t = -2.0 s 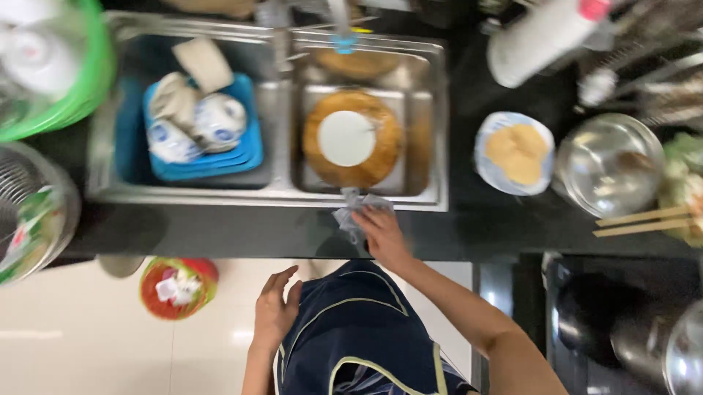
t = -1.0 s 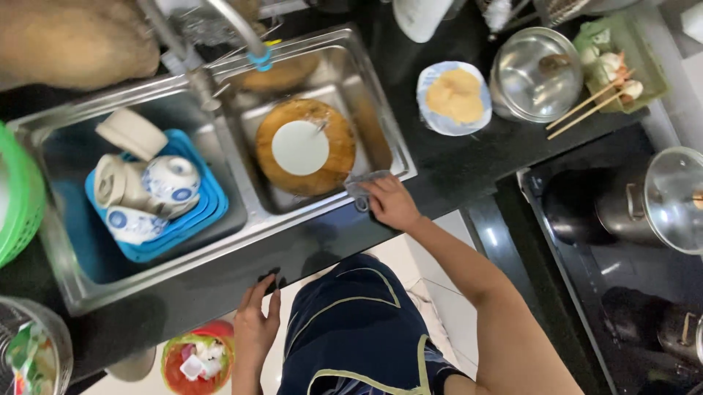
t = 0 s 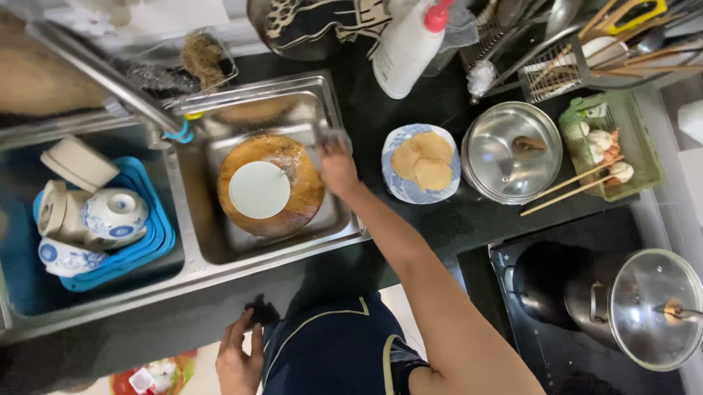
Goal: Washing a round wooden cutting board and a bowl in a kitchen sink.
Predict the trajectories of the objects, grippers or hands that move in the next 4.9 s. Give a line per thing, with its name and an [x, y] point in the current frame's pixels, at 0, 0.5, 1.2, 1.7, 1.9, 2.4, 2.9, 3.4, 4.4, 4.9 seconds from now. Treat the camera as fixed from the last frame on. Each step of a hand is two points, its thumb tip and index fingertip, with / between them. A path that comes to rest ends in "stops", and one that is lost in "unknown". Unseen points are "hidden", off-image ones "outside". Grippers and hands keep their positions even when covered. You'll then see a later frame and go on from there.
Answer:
gray cloth: [333, 144] [385, 237] [402, 237] stops
brown fibrous scrubber: [203, 58] [203, 58] [203, 58] [203, 58] [203, 58] [203, 58] [203, 58] [203, 58] [214, 54] [268, 127]
left hand: [257, 325]/[248, 310] [271, 283]/[270, 265] [226, 311]/[221, 295] [240, 298]/[236, 282] [244, 300]/[240, 284] [245, 303]/[242, 285] [236, 315]/[232, 299] [215, 325]/[210, 312] [215, 337]/[207, 322] [237, 297]/[234, 284]
right hand: [325, 166]/[317, 142] [405, 239]/[404, 226] [327, 205]/[327, 194] [395, 190]/[419, 173] [407, 184]/[426, 170] [411, 186]/[428, 172] [324, 208]/[322, 202] [268, 148]/[277, 147] [213, 41]/[210, 35] [287, 113]/[267, 110]

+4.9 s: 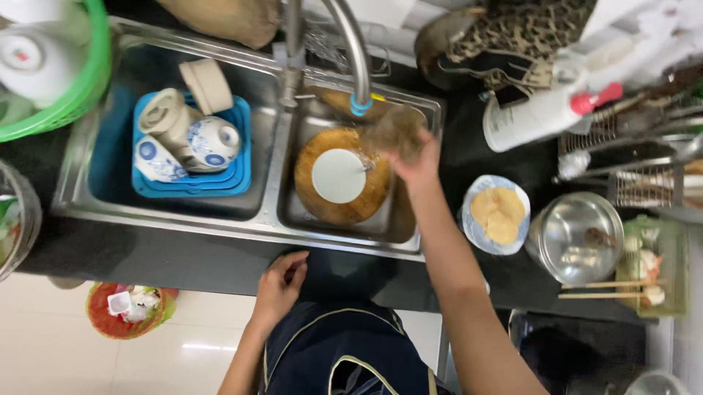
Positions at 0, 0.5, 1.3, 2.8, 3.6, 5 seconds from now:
brown fibrous scrubber: [395, 132] [391, 227] [388, 230] [389, 229] [387, 228] [352, 202]
left hand: [304, 267]/[304, 254] [326, 196]/[308, 179] [317, 174]/[314, 170] [327, 185]/[326, 172] [355, 175]/[351, 158] [341, 225]/[352, 222]
right hand: [417, 127]/[398, 116] [402, 211]/[393, 210] [394, 216]/[387, 214] [396, 214]/[393, 214] [395, 214]/[392, 214] [344, 201]/[356, 190]

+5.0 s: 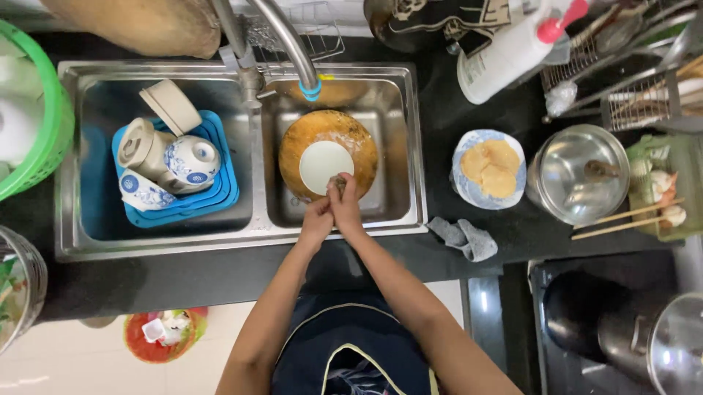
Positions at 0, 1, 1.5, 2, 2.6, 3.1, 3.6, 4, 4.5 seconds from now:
brown fibrous scrubber: [338, 184] [332, 170] [360, 172] [329, 190] [341, 177] [348, 177] [346, 180] [350, 196] [337, 181]
metal spoon: hidden hidden [323, 175] [319, 177] [313, 179] [327, 189] [328, 180] [307, 177] [306, 174]
left hand: [333, 209]/[342, 203] [337, 199]/[344, 201] [317, 193]/[317, 195] [314, 196]/[315, 189] [335, 195]/[333, 197] [336, 204]/[335, 206] [336, 201]/[336, 201] [311, 168]/[309, 168] [323, 170]/[324, 175]
right hand: [329, 185]/[340, 172] [320, 171]/[329, 162] [359, 157]/[357, 157] [337, 195]/[328, 180] [350, 167]/[344, 166] [346, 169]/[345, 167] [344, 185]/[343, 190] [347, 202]/[345, 197] [330, 182]/[330, 180]

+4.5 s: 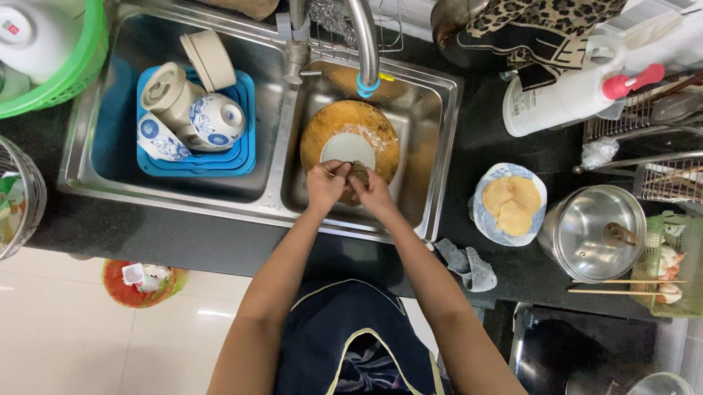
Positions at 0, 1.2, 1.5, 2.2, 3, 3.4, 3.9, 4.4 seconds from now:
brown fibrous scrubber: [357, 178] [361, 189] [373, 186] [383, 169] [365, 190] [390, 188] [384, 191] [387, 181]
metal spoon: [343, 171] [362, 173] [357, 183] [355, 179] [353, 174] [338, 176] [361, 193] [368, 196]
left hand: [347, 164]/[346, 168] [349, 196]/[346, 196] [340, 199]/[339, 194] [352, 198]/[349, 194] [354, 167]/[349, 169] [313, 166]/[312, 167] [353, 197]/[355, 197] [332, 181]/[309, 171]
right hand: [350, 177]/[350, 175] [358, 182]/[356, 183] [370, 188]/[378, 181] [372, 176]/[376, 165] [361, 194]/[362, 196] [382, 189]/[389, 189] [380, 176]/[381, 179] [379, 177]/[386, 173]

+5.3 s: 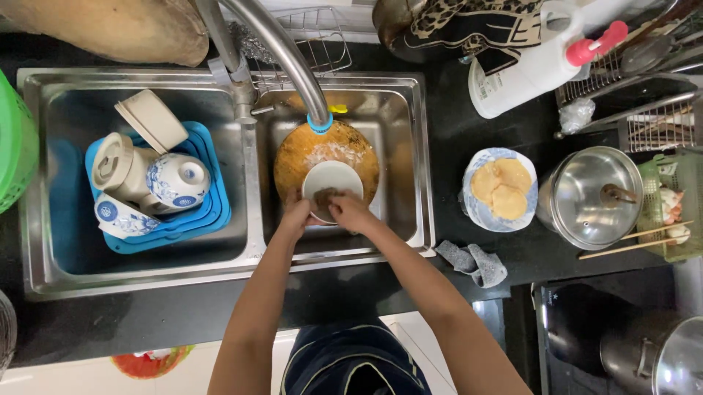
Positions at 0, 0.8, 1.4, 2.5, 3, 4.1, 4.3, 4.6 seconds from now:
brown fibrous scrubber: [325, 200] [321, 208] [317, 208] hidden [309, 198] [317, 188] [325, 190] [336, 191]
white bowl: [332, 190] [335, 196] [336, 199] [333, 207] [337, 210] [345, 215] [339, 217] [333, 198]
left hand: [314, 204]/[306, 186] [309, 188]/[308, 177] [308, 194]/[306, 183] [317, 221]/[308, 185] [314, 204]/[305, 188] [316, 203]/[313, 192] [323, 216]/[313, 188] [327, 207]/[296, 179]
right hand: [329, 206]/[330, 195] [322, 216]/[320, 211] [313, 214]/[316, 208] [344, 207]/[345, 204] [309, 212]/[307, 207] [321, 208]/[312, 177] [330, 189]/[330, 174] [333, 192]/[343, 174]

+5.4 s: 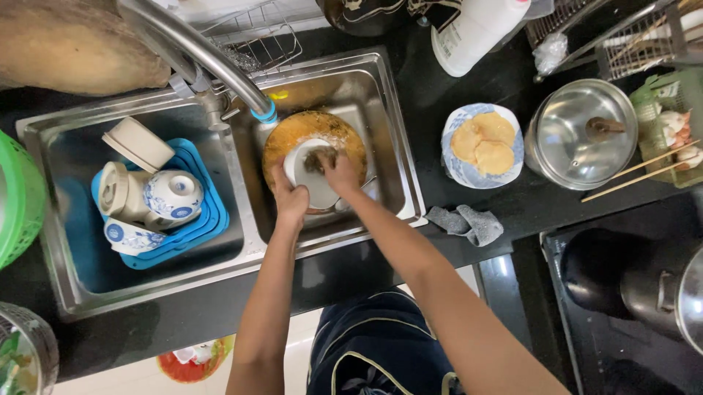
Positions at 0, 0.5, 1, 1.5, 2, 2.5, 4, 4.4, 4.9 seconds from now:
brown fibrous scrubber: [319, 160] [326, 182] [308, 174] [326, 174] [330, 171] [334, 168] [343, 166] hidden hidden
white bowl: [315, 173] [317, 178] [322, 193] [313, 172] [326, 187] [322, 175] [327, 176] [339, 187] [334, 178]
left hand: [302, 191]/[283, 155] [309, 202]/[289, 164] [305, 199]/[298, 164] [313, 198]/[283, 164] [309, 194]/[297, 161] [310, 194]/[291, 162] [326, 190]/[332, 190] [333, 209]/[340, 203] [338, 192]/[310, 177]
right hand: [319, 159]/[335, 150] [326, 174]/[333, 169] [309, 171]/[307, 164] [326, 173]/[337, 162] [312, 172]/[300, 169] [332, 166]/[339, 158] [337, 158]/[337, 155] [340, 147]/[331, 153] [348, 172]/[327, 169]

